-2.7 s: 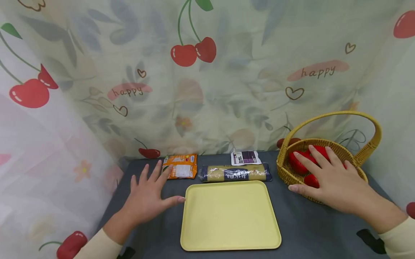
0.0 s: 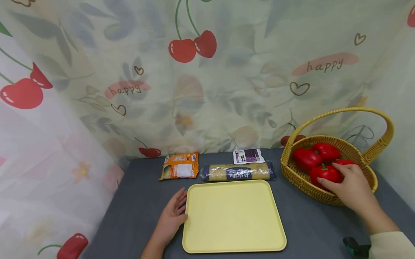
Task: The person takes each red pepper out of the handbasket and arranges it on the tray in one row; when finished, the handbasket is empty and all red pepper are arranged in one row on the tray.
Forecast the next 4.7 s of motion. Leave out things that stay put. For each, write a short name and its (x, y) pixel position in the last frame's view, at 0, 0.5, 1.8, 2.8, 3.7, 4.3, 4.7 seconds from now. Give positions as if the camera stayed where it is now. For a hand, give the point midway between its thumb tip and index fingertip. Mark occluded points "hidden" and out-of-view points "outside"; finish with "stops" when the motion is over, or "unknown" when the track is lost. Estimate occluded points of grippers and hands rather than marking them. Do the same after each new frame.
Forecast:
red bell pepper: (325, 176) (325, 171) (244, 181) (204, 189) (192, 185) stops
right hand: (322, 170) (321, 164) (244, 179) (206, 185) (195, 181) (195, 180) (205, 173)

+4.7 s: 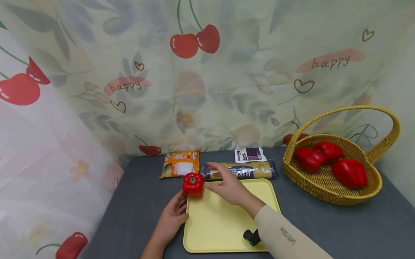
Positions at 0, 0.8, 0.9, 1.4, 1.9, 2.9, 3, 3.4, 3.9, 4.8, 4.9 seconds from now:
right hand: (206, 172) (248, 159) (255, 157) (293, 148) (320, 140) (306, 152) (304, 156) (301, 162) (302, 159) (307, 153) (309, 153)

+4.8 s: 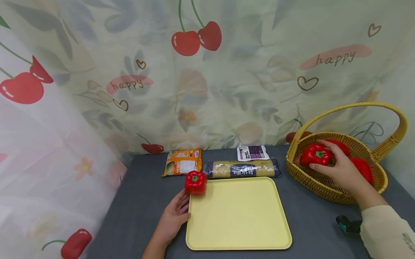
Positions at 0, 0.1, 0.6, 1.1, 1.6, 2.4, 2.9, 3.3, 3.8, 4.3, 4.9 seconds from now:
red bell pepper: (315, 155) (315, 155) (312, 154) (303, 155) (279, 166) (244, 183) (229, 187) (221, 185) (217, 183) stops
right hand: (310, 151) (312, 152) (309, 151) (301, 153) (277, 165) (242, 180) (228, 184) (220, 182) (216, 179) (216, 178) (217, 176)

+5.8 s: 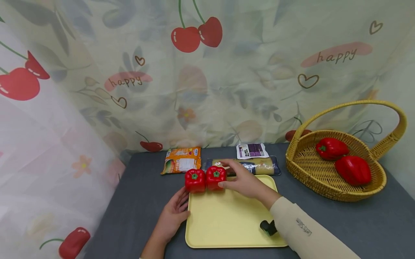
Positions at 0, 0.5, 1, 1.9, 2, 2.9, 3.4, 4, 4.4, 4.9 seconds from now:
red bell pepper: (353, 170) (353, 170) (353, 170) (353, 170) (353, 170) (353, 170) (353, 170) (347, 171) (345, 171) (340, 169)
right hand: (218, 170) (229, 163) (249, 160) (301, 152) (304, 152) (340, 146) (356, 144) (347, 145) (337, 153) (333, 159)

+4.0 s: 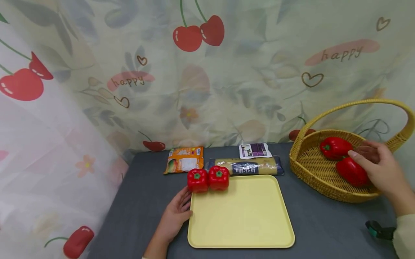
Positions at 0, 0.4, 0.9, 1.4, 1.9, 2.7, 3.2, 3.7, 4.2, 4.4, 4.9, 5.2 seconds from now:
red bell pepper: (353, 171) (351, 172) (346, 170) (344, 164) (340, 157) (325, 157) (306, 163) (281, 175) (259, 181) (256, 181) (248, 179) (243, 178)
right hand: (352, 145) (342, 153) (337, 159) (339, 154) (337, 153) (323, 155) (304, 162) (279, 174) (259, 179) (256, 179) (248, 177) (244, 175)

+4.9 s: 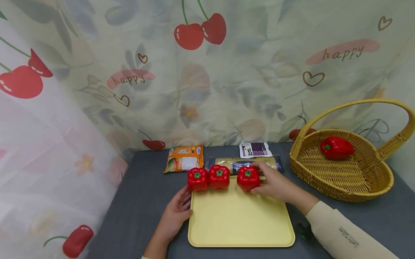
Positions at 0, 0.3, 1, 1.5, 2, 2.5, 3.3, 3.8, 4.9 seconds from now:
right hand: (248, 176) (244, 175) (241, 174) (241, 168) (256, 158) (281, 149) (321, 134) (340, 130) (327, 144)

